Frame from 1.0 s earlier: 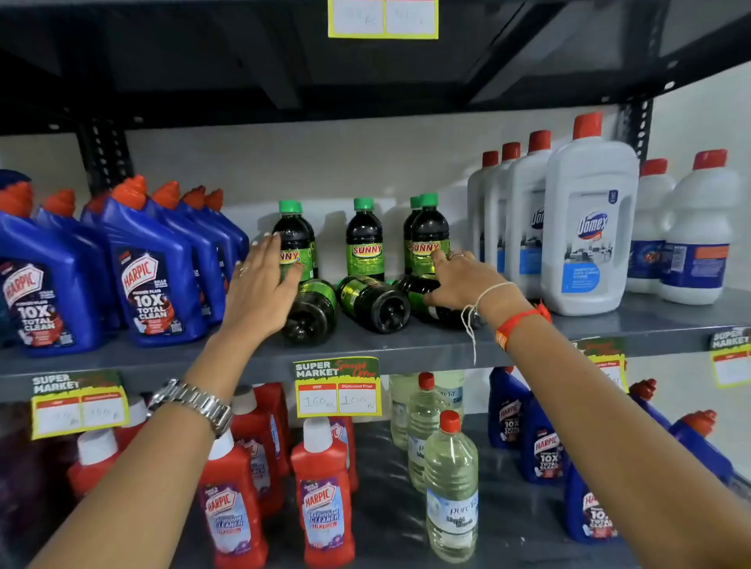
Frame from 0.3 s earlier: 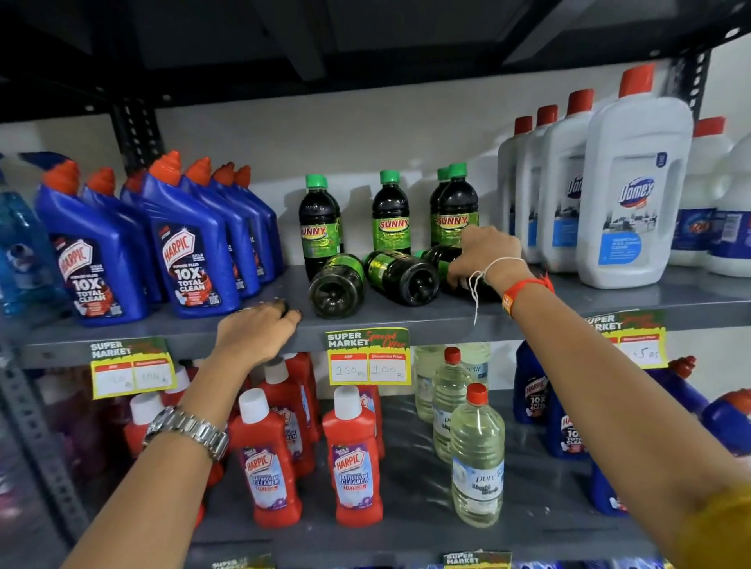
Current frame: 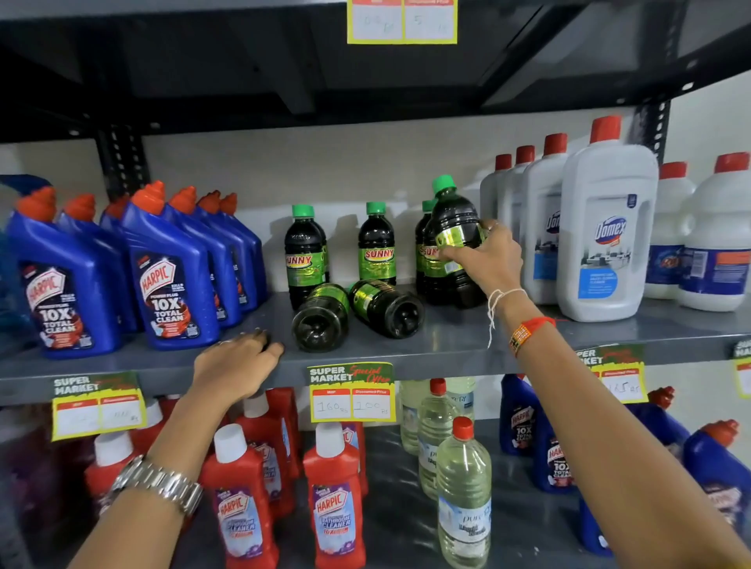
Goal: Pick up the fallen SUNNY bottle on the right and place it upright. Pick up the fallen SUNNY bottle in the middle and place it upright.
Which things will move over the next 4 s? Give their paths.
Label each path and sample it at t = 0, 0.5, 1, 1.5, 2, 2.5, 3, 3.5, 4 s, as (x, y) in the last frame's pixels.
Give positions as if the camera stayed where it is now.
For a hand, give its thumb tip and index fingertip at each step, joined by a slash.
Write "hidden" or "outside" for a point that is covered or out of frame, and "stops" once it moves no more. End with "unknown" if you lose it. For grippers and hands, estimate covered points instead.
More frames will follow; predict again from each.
dark SUNNY bottle with green cap: (458, 246) (457, 267) stops
dark SUNNY bottle with green cap: (386, 307) (386, 307) (386, 307) (386, 307) (386, 307) (388, 310) (372, 248) (382, 271) (380, 271)
left hand: (258, 357)/(273, 339) (256, 366)/(277, 334) (272, 342)/(270, 337) (274, 339)/(268, 335) (277, 338)/(270, 333) (274, 340)/(269, 341) (274, 346)/(270, 342) (271, 343)/(272, 341) (274, 339)/(269, 342)
right hand: (439, 250)/(476, 226) (437, 272)/(477, 242) (452, 289)/(475, 261) (433, 287)/(482, 253) (439, 267)/(488, 228) (354, 308)/(375, 289) (352, 250)/(390, 223) (356, 280)/(394, 251) (358, 300)/(415, 252)

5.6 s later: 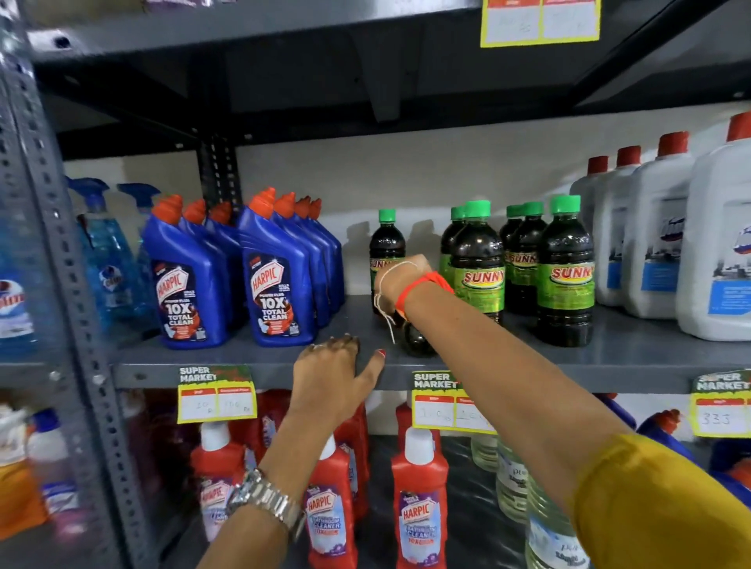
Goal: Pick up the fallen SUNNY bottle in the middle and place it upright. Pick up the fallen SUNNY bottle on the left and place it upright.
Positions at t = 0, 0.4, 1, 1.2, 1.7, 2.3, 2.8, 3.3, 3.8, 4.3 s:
dark SUNNY bottle with green cap: hidden (423, 325) (376, 280) (377, 279) (388, 278) stops
left hand: (382, 353)/(357, 349) (379, 352)/(355, 353) (379, 350)/(355, 347) (379, 350)/(356, 342) (379, 351)/(357, 349) (380, 351)/(356, 346) (378, 323)/(336, 290) (400, 329)/(381, 302) (398, 331)/(380, 302) (390, 346)/(344, 320)

